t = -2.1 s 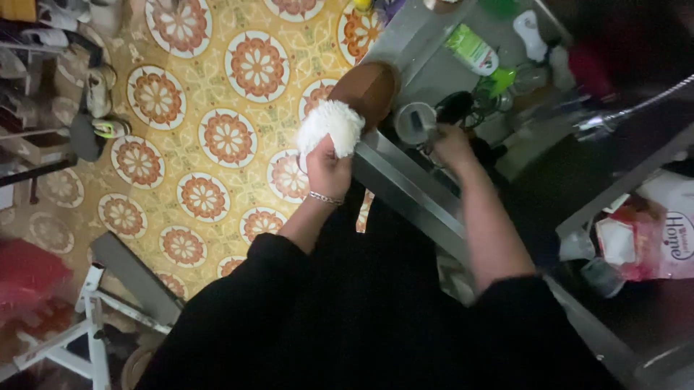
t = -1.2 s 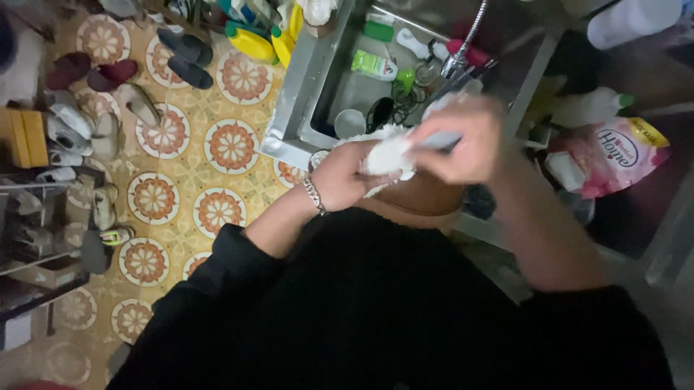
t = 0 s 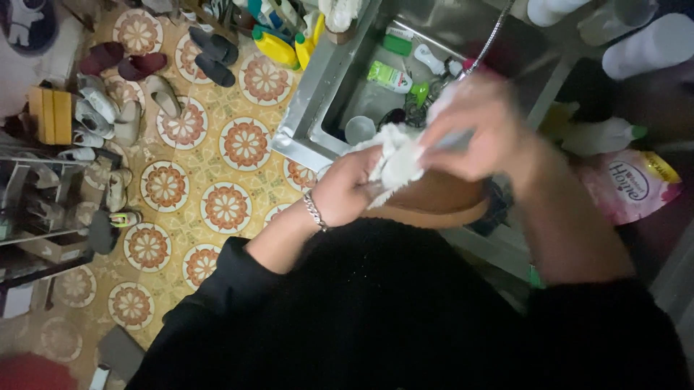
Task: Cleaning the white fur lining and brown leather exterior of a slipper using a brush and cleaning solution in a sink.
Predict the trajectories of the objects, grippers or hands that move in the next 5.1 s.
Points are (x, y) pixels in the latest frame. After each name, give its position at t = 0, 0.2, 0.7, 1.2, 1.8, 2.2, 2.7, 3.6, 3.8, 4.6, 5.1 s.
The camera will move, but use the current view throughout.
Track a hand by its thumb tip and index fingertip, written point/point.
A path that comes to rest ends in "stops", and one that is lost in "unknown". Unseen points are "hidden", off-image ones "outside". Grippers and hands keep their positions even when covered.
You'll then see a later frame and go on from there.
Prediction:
brown slipper with white fur lining: (421, 188) (392, 138) (395, 90) (387, 90) (373, 83) (377, 97) (366, 84) (353, 83) (352, 83) (348, 63) (267, 105)
white and grey scrub brush: (425, 155) (405, 164) (397, 138) (423, 108) (414, 131) (401, 129) (395, 155) (401, 146) (385, 176) (394, 135) (397, 121)
left hand: (390, 185)/(391, 177) (399, 181)/(403, 155) (371, 163)/(372, 133) (377, 152)/(384, 127) (361, 143)/(361, 127) (379, 149)/(376, 134) (340, 143)/(346, 121) (335, 145)/(331, 112) (336, 143)/(330, 109) (263, 89)/(284, 80) (258, 116)/(279, 102)
right hand: (414, 162)/(422, 150) (392, 172)/(401, 156) (390, 130)/(404, 138) (412, 111)/(423, 104) (406, 135)/(418, 129) (392, 128)/(404, 126) (391, 152)/(403, 153) (390, 146)/(404, 145) (378, 171)/(387, 169) (392, 114)/(362, 111) (396, 124)/(404, 122)

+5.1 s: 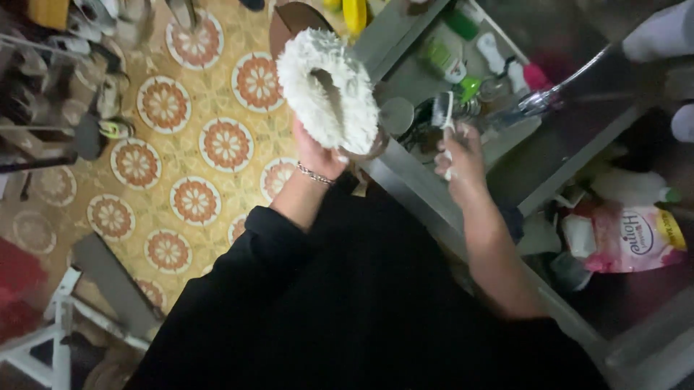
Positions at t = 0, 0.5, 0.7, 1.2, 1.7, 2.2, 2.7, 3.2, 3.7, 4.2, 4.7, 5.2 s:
brown slipper with white fur lining: (323, 82) (317, 79) (311, 72) (377, 38) (441, 47) (463, 72) (440, 45) (414, 38) (438, 91) (447, 106) (409, 64) (427, 63)
white and grey scrub brush: (447, 125) (406, 123) (397, 122) (456, 123) (456, 155) (459, 143) (460, 133) (435, 142) (433, 151) (431, 160) (429, 170) (445, 153)
left hand: (311, 94)/(336, 81) (280, 85)/(318, 75) (270, 78)/(312, 66) (327, 26)/(379, 19) (403, 23)/outside (407, 75)/(417, 121) (387, 31)/outside (390, 34)/(387, 8) (417, 71)/(405, 55) (427, 86)/(416, 61) (347, 46)/(397, 11) (370, 70)/(381, 50)
right hand: (446, 128)/(454, 127) (385, 124)/(384, 121) (396, 124)/(393, 121) (449, 137)/(463, 126) (441, 150)/(446, 134) (465, 134)/(467, 121) (435, 134)/(435, 134) (432, 165)/(429, 154) (467, 140)/(473, 135) (447, 142)/(455, 134) (422, 191)/(434, 162) (441, 152)/(444, 131)

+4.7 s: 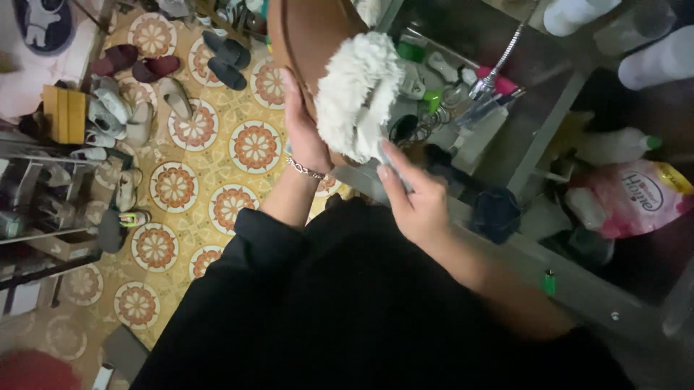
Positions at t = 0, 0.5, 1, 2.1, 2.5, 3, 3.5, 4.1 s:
brown slipper with white fur lining: (338, 74) (363, 76) (351, 92) (323, 76) (306, 56) (300, 95) (283, 85) (296, 90)
white and grey scrub brush: (382, 154) (401, 144) (397, 142) (358, 162) (320, 162) (338, 142) (310, 167) (326, 148)
left hand: (285, 71)/(318, 39) (316, 91)/(327, 79) (300, 77)/(343, 119) (265, 85)/(308, 72) (312, 91)/(256, 60) (249, 79)/(280, 59) (242, 83)/(289, 65) (241, 74)/(279, 53)
right hand: (381, 174)/(383, 146) (397, 144)/(394, 127) (387, 135)/(389, 121) (354, 162)/(349, 134) (326, 175)/(321, 151) (326, 141)/(328, 120) (300, 181)/(307, 155) (317, 145)/(315, 122)

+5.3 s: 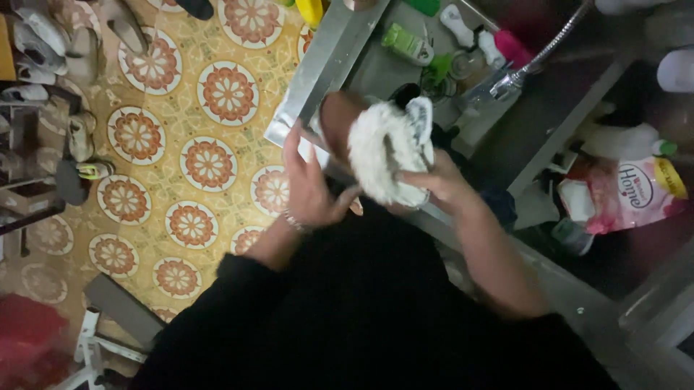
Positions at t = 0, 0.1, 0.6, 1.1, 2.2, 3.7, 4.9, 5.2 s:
brown slipper with white fur lining: (375, 146) (375, 177) (311, 144) (311, 120) (419, 245) (411, 258) (402, 302) (403, 291)
white and grey scrub brush: (421, 128) (400, 140) (379, 118) hidden (469, 157) (435, 202) (402, 244) (399, 244)
left hand: (370, 187)/(309, 136) (360, 202)/(383, 178) (331, 161)/(303, 140) (300, 137)/(298, 121) (391, 159)/(451, 200) (386, 179)/(436, 209) (390, 207)/(417, 253) (382, 202)/(441, 211)
right hand: (391, 177)/(393, 156) (390, 193)/(384, 172) (380, 131)/(385, 110) (372, 127)/(380, 130) (491, 126)/(499, 153) (462, 175)/(459, 193) (437, 213)/(432, 227) (429, 212)/(430, 226)

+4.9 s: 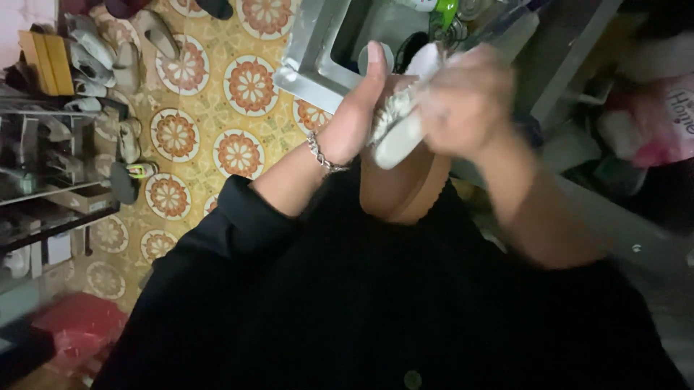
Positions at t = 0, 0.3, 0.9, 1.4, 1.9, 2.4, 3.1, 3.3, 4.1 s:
brown slipper with white fur lining: (401, 168) (406, 170) (414, 167) (414, 164) (409, 142) (388, 126) (327, 91) (324, 84) (367, 14)
white and grey scrub brush: (406, 136) (402, 137) (410, 132) (416, 121) (468, 70) (417, 65) hidden hidden (484, 41)
left hand: (372, 47)/(413, 118) (366, 51)/(440, 86) (361, 61)/(448, 108) (355, 70)/(448, 116) (346, 63)/(432, 90) (368, 62)/(382, 73) (282, 78)/(305, 97) (316, 97)/(305, 117) (349, 54)/(338, 76)
right hand: (436, 92)/(435, 115) (427, 91)/(433, 115) (422, 94)/(437, 112) (447, 76)/(451, 103) (488, 17)/(502, 60) (432, 35)/(442, 57) (379, 87)/(382, 85) (371, 90)/(377, 86) (484, 57)/(487, 35)

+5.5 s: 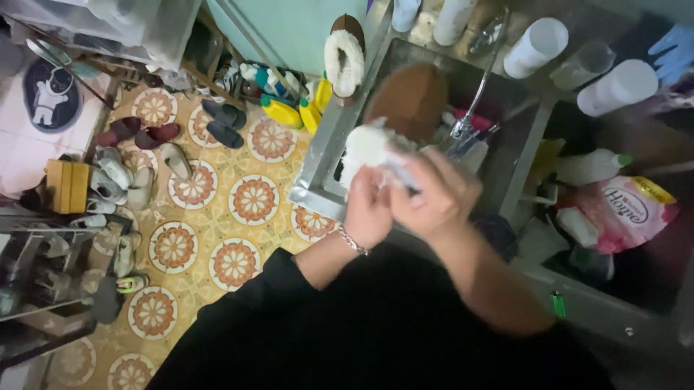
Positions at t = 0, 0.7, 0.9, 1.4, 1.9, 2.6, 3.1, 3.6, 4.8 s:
brown slipper with white fur lining: (399, 114) (397, 127) (389, 127) (371, 114) (360, 106) (355, 118) (342, 124) (331, 104) (299, 149)
white and grey scrub brush: (388, 160) (402, 153) (422, 180) (460, 173) (420, 215) (409, 176) (364, 189) (362, 193) (347, 172)
left hand: (387, 172)/(382, 182) (390, 190)/(387, 193) (377, 187)/(375, 191) (357, 152)/(346, 171) (353, 133)/(340, 127) (316, 138)/(334, 133) (289, 138)/(309, 133) (297, 134)/(310, 120) (248, 165)/(276, 126)
right hand: (388, 167)/(395, 161) (399, 163)/(405, 156) (413, 179)/(421, 173) (441, 179)/(459, 174) (415, 216)/(435, 206) (387, 185)/(407, 178) (369, 198)/(379, 184) (382, 157)/(363, 158) (333, 172)/(334, 165)

